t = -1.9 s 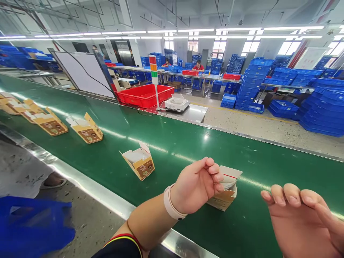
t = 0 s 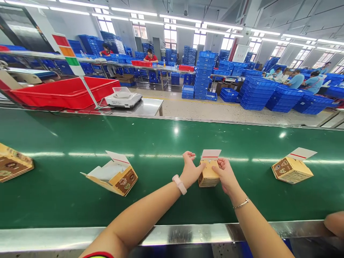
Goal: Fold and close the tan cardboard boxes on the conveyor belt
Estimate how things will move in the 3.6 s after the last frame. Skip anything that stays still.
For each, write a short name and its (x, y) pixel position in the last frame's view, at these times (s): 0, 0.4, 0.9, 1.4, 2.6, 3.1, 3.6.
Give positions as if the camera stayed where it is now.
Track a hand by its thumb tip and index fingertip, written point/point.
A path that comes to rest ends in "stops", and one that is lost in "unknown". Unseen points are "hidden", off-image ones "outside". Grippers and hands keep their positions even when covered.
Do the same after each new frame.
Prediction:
tan cardboard box with white flap: (209, 173) (218, 175) (227, 174) (261, 176) stops
tan cardboard box with white flap: (118, 178) (118, 178) (118, 178) (118, 178) (182, 188) (191, 181) (191, 181)
left hand: (206, 166)/(194, 156) (215, 163)/(205, 154) (152, 194)/(150, 181) (132, 170)/(136, 168) (187, 178)/(186, 170) unknown
right hand: (212, 166)/(216, 160) (222, 163)/(223, 160) (223, 181)/(223, 166) (189, 201)/(194, 180) (185, 181)/(191, 173) (209, 204)/(217, 194) (110, 221)/(97, 201)

